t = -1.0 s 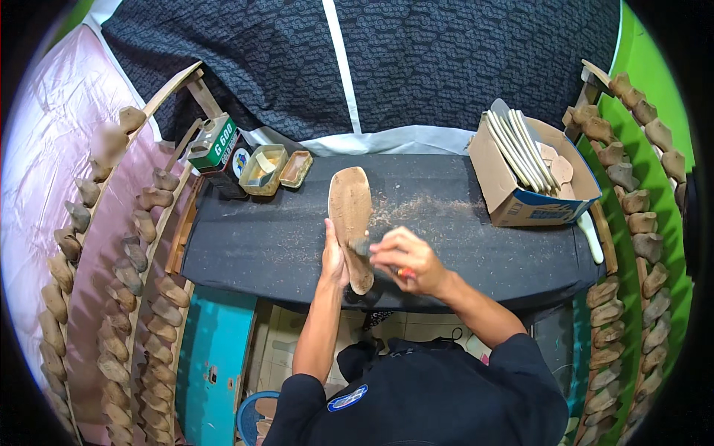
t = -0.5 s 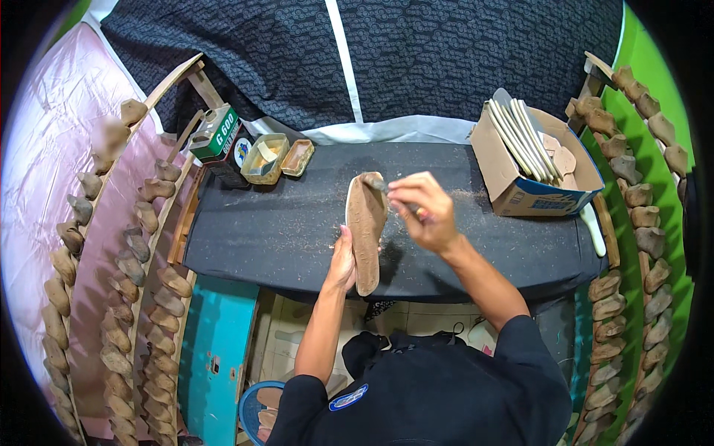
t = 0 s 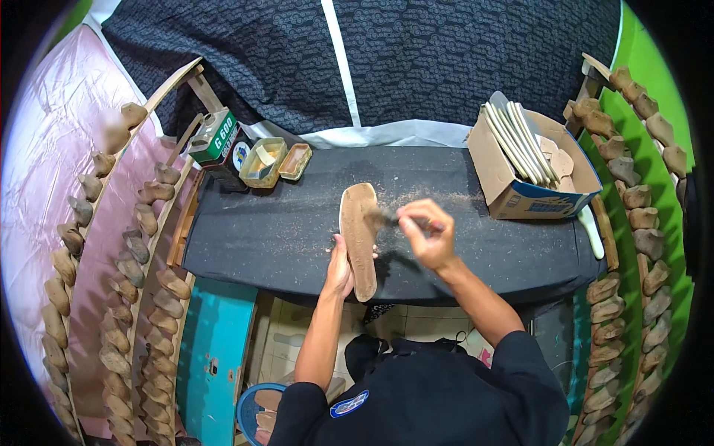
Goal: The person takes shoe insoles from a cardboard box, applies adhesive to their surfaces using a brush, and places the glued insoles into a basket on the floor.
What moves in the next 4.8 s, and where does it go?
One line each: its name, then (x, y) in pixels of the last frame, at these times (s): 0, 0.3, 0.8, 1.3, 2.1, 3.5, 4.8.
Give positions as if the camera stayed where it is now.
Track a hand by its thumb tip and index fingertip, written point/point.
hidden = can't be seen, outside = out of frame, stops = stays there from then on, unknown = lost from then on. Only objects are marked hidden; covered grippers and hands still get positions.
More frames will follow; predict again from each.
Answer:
tan shoe insole: (359, 239) (373, 240) (358, 239) (355, 245) (344, 240) (370, 232) (309, 213)
small brush with red-tipped handle: (398, 221) (406, 200) (389, 258) (387, 220) (361, 256) (426, 193) (344, 221)
left hand: (332, 234)/(362, 231) (344, 236)/(374, 234) (327, 234)/(359, 229) (325, 241)/(356, 236) (315, 233)/(345, 227) (343, 233)/(373, 227) (280, 209)/(313, 198)
right hand: (402, 223)/(401, 219) (411, 204)/(412, 200) (396, 257)/(395, 253) (389, 227)/(388, 223) (360, 262)/(358, 257) (426, 188)/(427, 191) (346, 224)/(346, 224)

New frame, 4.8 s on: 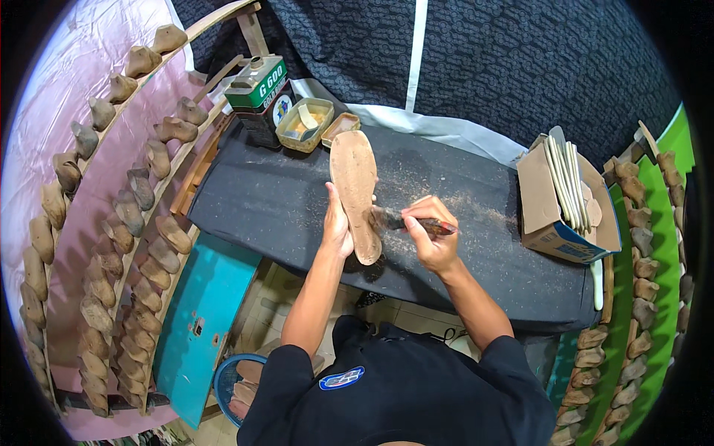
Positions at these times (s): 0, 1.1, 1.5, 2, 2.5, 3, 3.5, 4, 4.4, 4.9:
tan shoe insole: (356, 195) (289, 148) (286, 147) (294, 150) (290, 171) (299, 183) (296, 204) (298, 259) (325, 310) (293, 375)
small brush with red-tipped handle: (411, 222) (341, 187) (332, 179) (336, 177) (371, 122) (347, 124) stops
left hand: (325, 184)/(363, 179) (260, 146)/(299, 132) (259, 149)/(298, 133) (267, 148)/(304, 135) (265, 168)/(297, 156) (275, 177)/(308, 167) (271, 200)/(301, 185) (270, 258)/(298, 239) (299, 315)/(318, 302) (278, 381)/(278, 374)
right hand: (406, 223)/(406, 224) (347, 189)/(346, 187) (338, 177)/(340, 177) (341, 178)/(341, 176) (371, 119)/(372, 122) (354, 137)/(348, 127) (334, 145)/(332, 136) (311, 253)/(305, 224) (336, 306)/(324, 279) (297, 369)/(282, 350)

